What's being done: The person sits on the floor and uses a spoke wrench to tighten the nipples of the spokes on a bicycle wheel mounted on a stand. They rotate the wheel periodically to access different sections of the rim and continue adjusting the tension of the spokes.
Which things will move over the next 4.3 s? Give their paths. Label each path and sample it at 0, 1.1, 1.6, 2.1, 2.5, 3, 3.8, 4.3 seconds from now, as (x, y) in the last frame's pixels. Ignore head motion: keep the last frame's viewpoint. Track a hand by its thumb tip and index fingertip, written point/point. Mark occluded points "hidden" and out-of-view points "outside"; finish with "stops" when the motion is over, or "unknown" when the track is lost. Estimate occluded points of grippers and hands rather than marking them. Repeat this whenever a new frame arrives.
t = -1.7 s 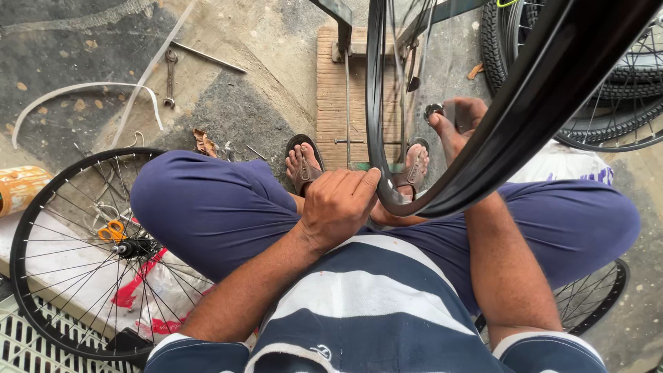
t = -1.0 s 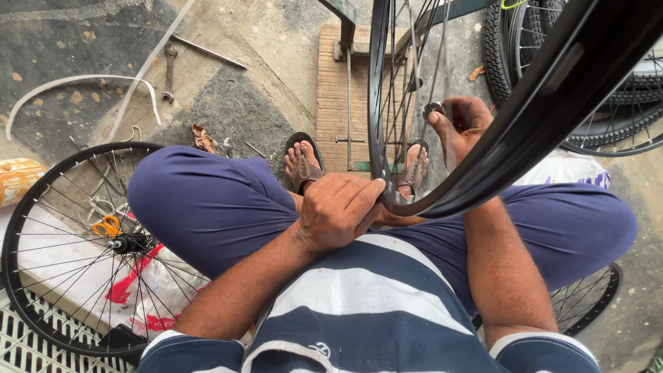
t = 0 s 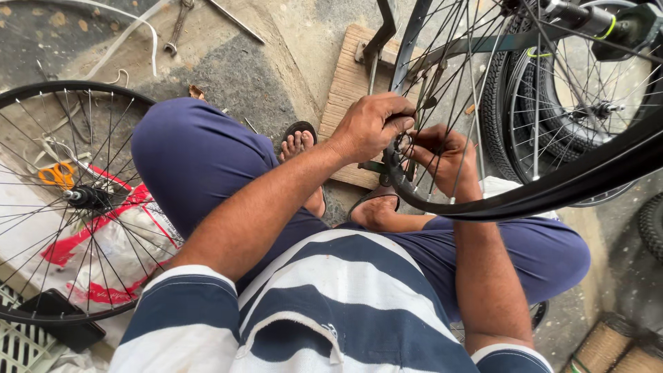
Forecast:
black spoked bicycle wheel: (518, 88) (537, 59) (538, 64) (533, 74) (531, 79) (525, 83) (517, 89) (493, 108)
small round metal spoke wrench: (403, 143) (397, 147) (399, 139) (414, 133) (403, 135) (397, 135) (423, 115) (428, 119)
left hand: (409, 122)/(409, 114) (399, 164)/(406, 147) (402, 153)/(400, 118) (409, 111)/(409, 106) (409, 118)/(411, 111) (398, 143)/(409, 117) (440, 148)/(433, 133) (382, 190)/(390, 166)
right hand: (411, 150)/(413, 139) (420, 154)/(416, 143) (411, 147)/(409, 136) (418, 135)/(420, 120) (405, 137)/(407, 125) (404, 148)/(405, 123) (410, 121)/(422, 110) (436, 113)/(441, 112)

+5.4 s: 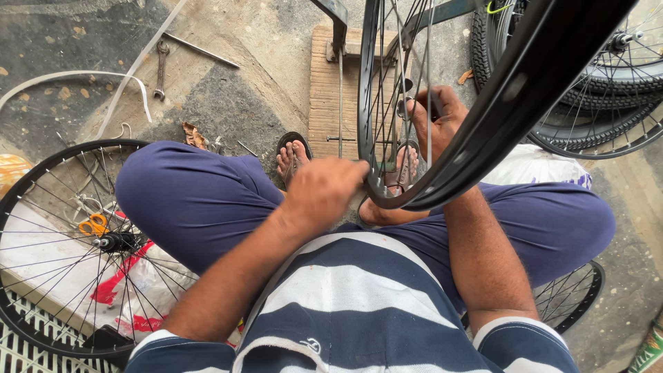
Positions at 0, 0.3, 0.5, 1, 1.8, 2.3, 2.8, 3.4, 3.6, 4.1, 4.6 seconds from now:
small round metal spoke wrench: (406, 107) (404, 104) (406, 104) (404, 105) (399, 106) (399, 108) (398, 107) (401, 105) (402, 106) (401, 105) (395, 114)
left hand: (358, 184)/(361, 172) (332, 127)/(320, 143) (332, 141)/(326, 134) (330, 138)/(328, 142) (358, 187)/(357, 168) (364, 189)/(362, 171) (327, 131)/(317, 144) (375, 222)/(364, 181) (366, 187)/(368, 176) (360, 189)/(362, 172) (358, 188)/(358, 170)

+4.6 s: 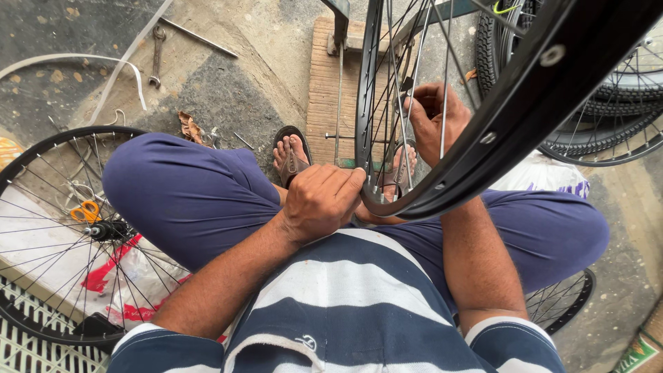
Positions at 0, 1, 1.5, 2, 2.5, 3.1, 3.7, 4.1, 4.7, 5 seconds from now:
black spoked bicycle wheel: (477, 88) (535, 16) (529, 16) (532, 23) (538, 26) (529, 31) (533, 30) (528, 32) (523, 35) (520, 38)
small round metal spoke wrench: (398, 112) (387, 130) (385, 162) (393, 149) (389, 145) (387, 145) (385, 146) (393, 139) (388, 152) (355, 88)
left hand: (359, 188)/(359, 170) (390, 132)/(390, 111) (382, 170)/(394, 154) (411, 157)/(399, 125) (401, 160)/(399, 136) (398, 122)/(394, 118) (391, 122)/(392, 109) (400, 141)/(385, 119) (401, 170)/(390, 151) (370, 106)/(370, 88)
right hand: (406, 98)/(415, 97) (394, 142)/(401, 121) (384, 198)/(388, 190) (385, 189)/(383, 180) (410, 158)/(409, 145) (405, 115)/(410, 104) (398, 141)/(394, 129) (391, 171)/(401, 164) (386, 194)/(390, 187) (412, 199)/(409, 193)

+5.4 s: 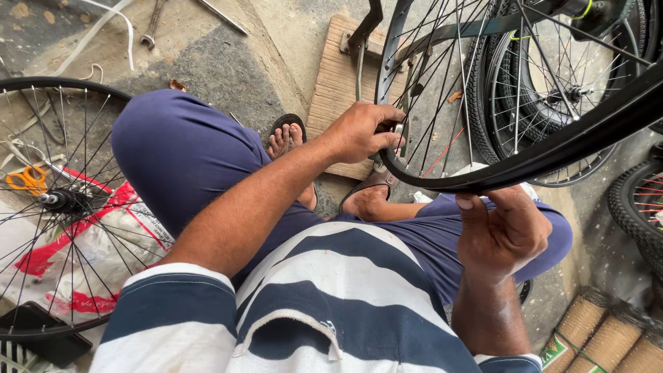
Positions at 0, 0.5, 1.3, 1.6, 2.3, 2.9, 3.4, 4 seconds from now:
black spoked bicycle wheel: (513, 73) (513, 72) (513, 76) (511, 74) (457, 103) (482, 97) (483, 104) (477, 107)
small round metal spoke wrench: (398, 133) (396, 132) (393, 128) (396, 122) (383, 134) (380, 127) (382, 131) (386, 134)
left hand: (400, 141)/(402, 118) (412, 139)/(395, 116) (397, 140)/(389, 117) (408, 97)/(399, 63) (392, 97)/(390, 61) (395, 96)/(393, 61) (411, 112)/(402, 81) (414, 116)/(404, 90)
right hand: (468, 187)/(481, 180) (399, 175)/(402, 165) (395, 135)/(398, 123) (397, 123)/(403, 113) (389, 141)/(376, 119) (387, 137)/(388, 124) (381, 126)/(377, 115) (390, 134)/(387, 118)

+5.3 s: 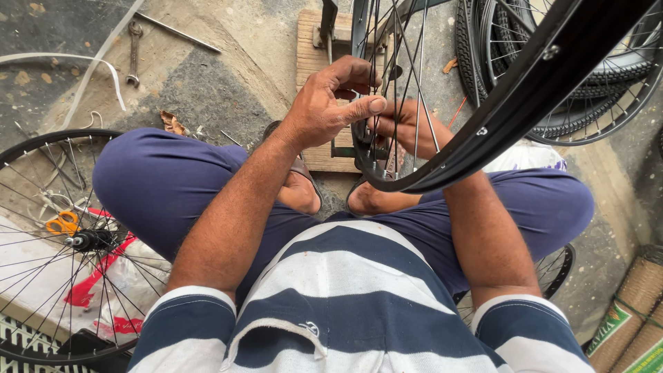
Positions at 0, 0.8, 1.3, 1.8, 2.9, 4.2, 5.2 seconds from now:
black spoked bicycle wheel: (471, 78) (466, 71) (478, 67) (467, 73) (465, 76) (463, 80) (475, 31)
small round metal spoke wrench: (371, 126) (364, 139) (371, 113) (413, 103) (396, 137) (396, 133) (379, 120)
left hand: (383, 107)/(376, 81) (376, 105)/(373, 81) (387, 91)/(376, 53) (404, 195)/(394, 168) (364, 173)/(363, 155) (367, 175)/(367, 157) (379, 89)/(376, 87)
right hand: (373, 122)/(363, 125) (373, 145)/(355, 129) (382, 101)/(370, 99) (412, 106)/(411, 91) (395, 122)/(390, 127) (398, 120)/(393, 124) (388, 115)/(381, 110)

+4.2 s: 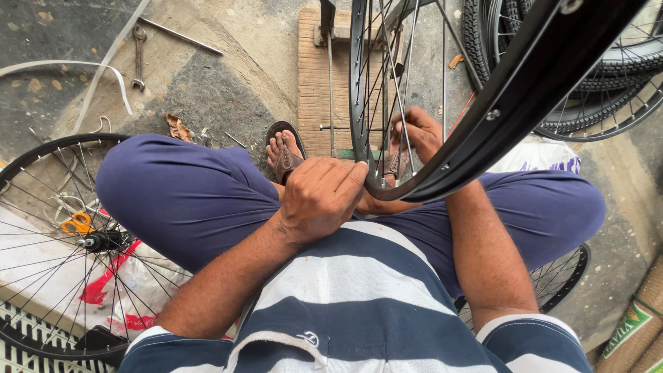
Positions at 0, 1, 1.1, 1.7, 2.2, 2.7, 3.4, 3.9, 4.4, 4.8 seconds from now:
black spoked bicycle wheel: (466, 83) (479, 29) (480, 30) (484, 27) (482, 23) (484, 25) (481, 28) (469, 43) (496, 43) (490, 38)
small round metal spoke wrench: (398, 133) (379, 122) (385, 121) (375, 120) (381, 122) (375, 116) (393, 97) (431, 122) (391, 120) (372, 125)
left hand: (365, 181)/(365, 164) (378, 90)/(375, 88) (380, 91)/(377, 89) (379, 95)/(381, 89) (378, 119)/(385, 109) (374, 121)/(391, 106) (377, 102)/(381, 87) (372, 100)/(378, 93) (374, 105)/(376, 98) (377, 104)/(378, 97)
right hand: (400, 120)/(395, 123) (388, 117)/(382, 111) (388, 112)/(386, 109) (384, 124)/(378, 108) (386, 132)/(387, 126) (386, 134)/(380, 120) (401, 110)/(405, 97) (442, 110)/(421, 104) (396, 118)/(389, 109) (380, 129)/(380, 111)

